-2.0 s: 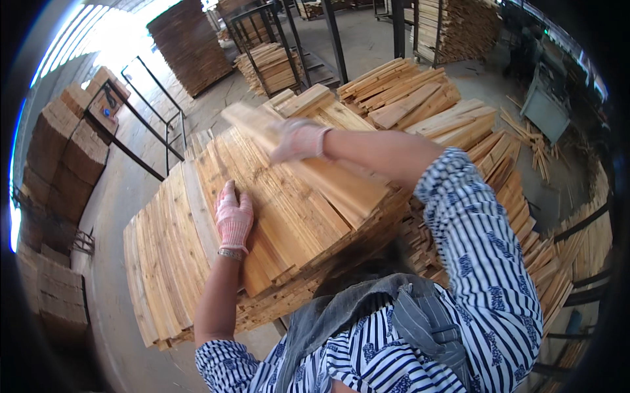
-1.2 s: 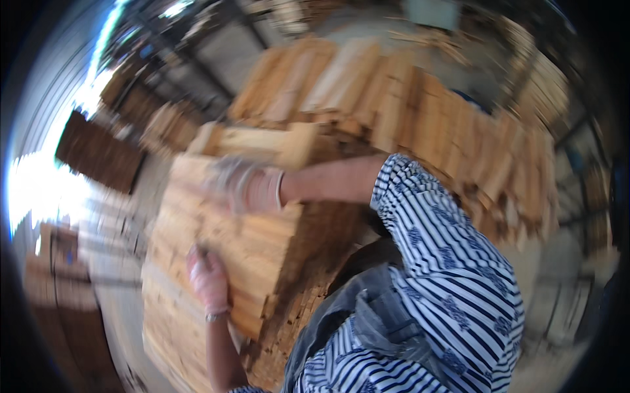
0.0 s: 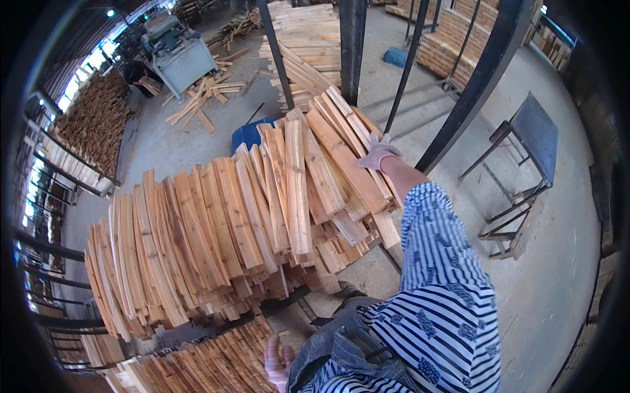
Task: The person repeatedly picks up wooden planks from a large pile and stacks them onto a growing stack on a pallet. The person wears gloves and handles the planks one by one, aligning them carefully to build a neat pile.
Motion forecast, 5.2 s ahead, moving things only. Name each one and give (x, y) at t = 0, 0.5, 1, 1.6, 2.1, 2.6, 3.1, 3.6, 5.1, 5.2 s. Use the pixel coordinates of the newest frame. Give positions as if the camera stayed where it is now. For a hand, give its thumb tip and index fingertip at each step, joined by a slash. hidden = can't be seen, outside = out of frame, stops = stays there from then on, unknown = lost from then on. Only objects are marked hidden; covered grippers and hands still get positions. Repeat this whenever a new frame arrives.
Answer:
bundle of wide wooden planks: (358, 138) (372, 144) (355, 177) hidden hidden hidden (105, 370) (106, 387) outside outside
left hand: (287, 351)/(272, 340) (303, 317)/(295, 304) (311, 270)/(304, 253) unknown
right hand: (362, 162)/(378, 133) (377, 158)/(382, 138) (357, 188)/(354, 173) unknown

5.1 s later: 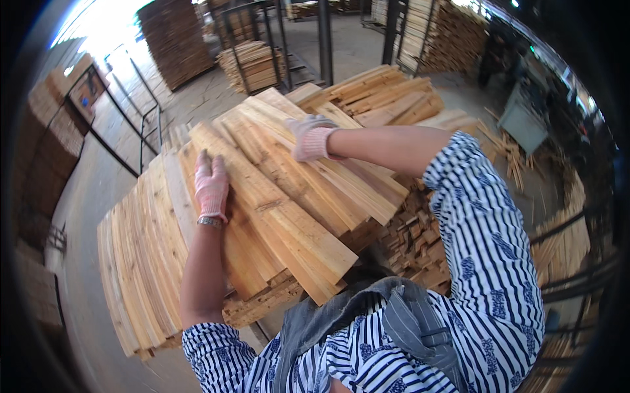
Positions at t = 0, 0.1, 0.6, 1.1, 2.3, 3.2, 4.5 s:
bundle of wide wooden planks: (300, 182) (299, 176) (298, 170) (314, 160) stops
small bunch of wooden planks: hidden hidden (478, 177) (478, 177) (470, 168) (462, 174) (429, 122)
right hand: (295, 153)/(291, 123) (292, 154)/(285, 123) (306, 126)/(309, 123) (435, 132)/(448, 128) (459, 168)/(472, 178) (440, 171)/(445, 186) (440, 129)/(434, 121)

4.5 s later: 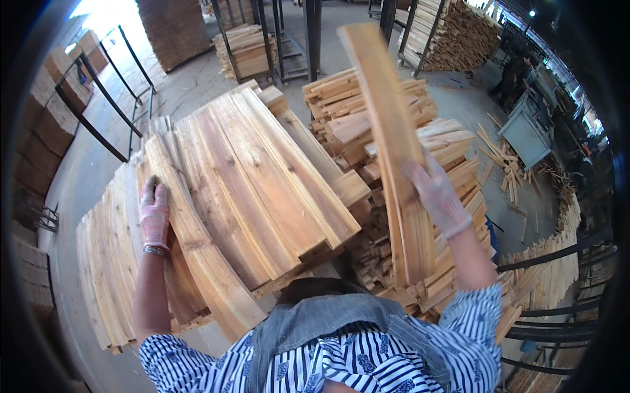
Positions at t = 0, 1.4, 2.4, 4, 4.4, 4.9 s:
small bunch of wooden planks: (399, 152) (278, 166) stops
bundle of narrow knotty slats: hidden (420, 227) (417, 286) (366, 216) (324, 195) (351, 203)
small bunch of narrow slats: hidden (440, 239) (440, 239) (420, 220) (435, 234) (425, 234)
left hand: (160, 186)/(155, 177) (153, 219)/(153, 231) (150, 236)/(145, 205) (359, 259)/(349, 235) (323, 253)/(313, 226) (356, 267)/(342, 235)
right hand: (413, 163)/(410, 147) (405, 229)/(431, 235) (408, 307)/(431, 302) (406, 246)/(398, 248) (414, 279)/(428, 280) (419, 261)/(434, 261)

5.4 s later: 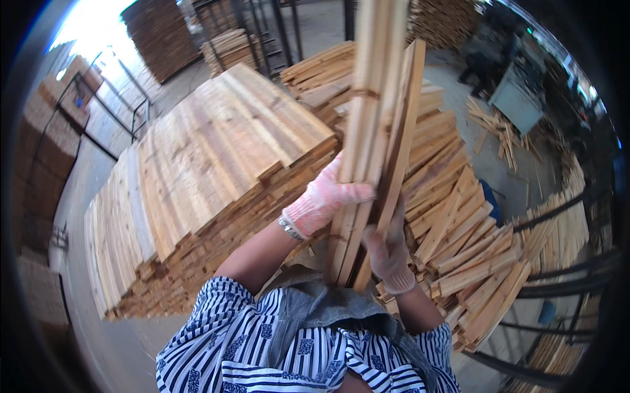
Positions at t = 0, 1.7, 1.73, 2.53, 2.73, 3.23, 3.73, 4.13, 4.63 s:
bundle of narrow knotty slats: (366, 147) (136, 196) (138, 198) (137, 193) (138, 188) stops
small bunch of narrow slats: (396, 167) (313, 214) (318, 215) (278, 193) (296, 209) (304, 212) (329, 225) (310, 206) (370, 207)
left hand: (375, 189)/(372, 153) (138, 191)/(125, 175) (141, 193)/(127, 177) (144, 185)/(132, 175) (144, 188)/(129, 176) (145, 190)/(128, 177) (144, 190)/(128, 177) (141, 193)/(126, 180) (144, 188)/(128, 174)
right hand: (371, 227)/(398, 189) (307, 192)/(337, 198) (307, 193)/(337, 201) (276, 172)/(309, 183) (291, 193)/(319, 201) (303, 191)/(319, 203) (321, 202)/(343, 207) (306, 184)/(329, 187) (369, 187)/(393, 192)

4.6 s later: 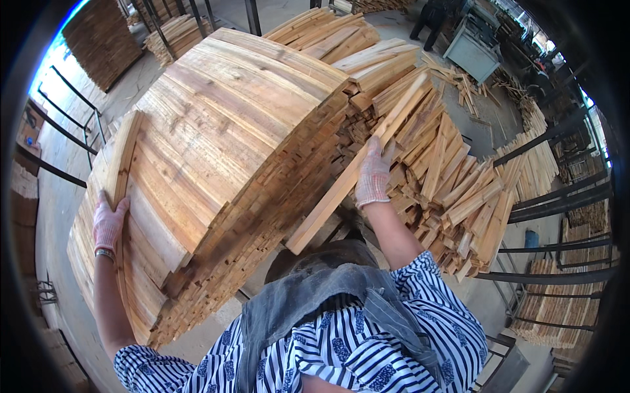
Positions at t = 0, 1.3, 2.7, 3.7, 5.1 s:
bundle of narrow knotty slats: (116, 196) (116, 203) (177, 340) (171, 330) (130, 251)
small bunch of narrow slats: (359, 162) (328, 184) (239, 111) (234, 108) (244, 68)
left hand: (124, 199)/(101, 190) (124, 210)/(105, 206) (157, 352)/(168, 345) (146, 339)/(161, 328) (145, 259)/(122, 238)
right hand: (377, 137)/(393, 140) (334, 154)/(346, 154) (245, 116)/(221, 98) (245, 115)/(224, 94) (270, 77)/(242, 50)

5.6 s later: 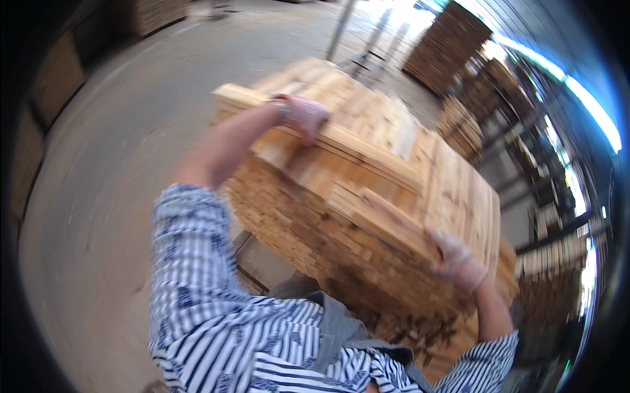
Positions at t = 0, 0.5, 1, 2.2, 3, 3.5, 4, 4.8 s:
bundle of narrow knotty slats: (320, 136) (318, 130) (312, 125) (457, 253) (460, 260) (457, 263) (453, 258) (461, 250)
small bunch of narrow slats: (418, 239) (432, 223) (446, 242) (487, 220) hidden hidden hidden hidden
left hand: (308, 141)/(318, 125) (280, 130)/(302, 109) (281, 131)/(302, 112) (458, 256)/(465, 235) (448, 262)/(473, 247) (445, 263)/(469, 247) (445, 262)/(467, 242) (447, 254)/(469, 236)
right hand: (429, 267)/(428, 230) (429, 238)/(423, 200) (438, 242)/(451, 211) (479, 227)/(473, 217) (482, 231)/(483, 228) (482, 232)/(483, 229) (484, 312)/(483, 304) (468, 293)/(466, 292)

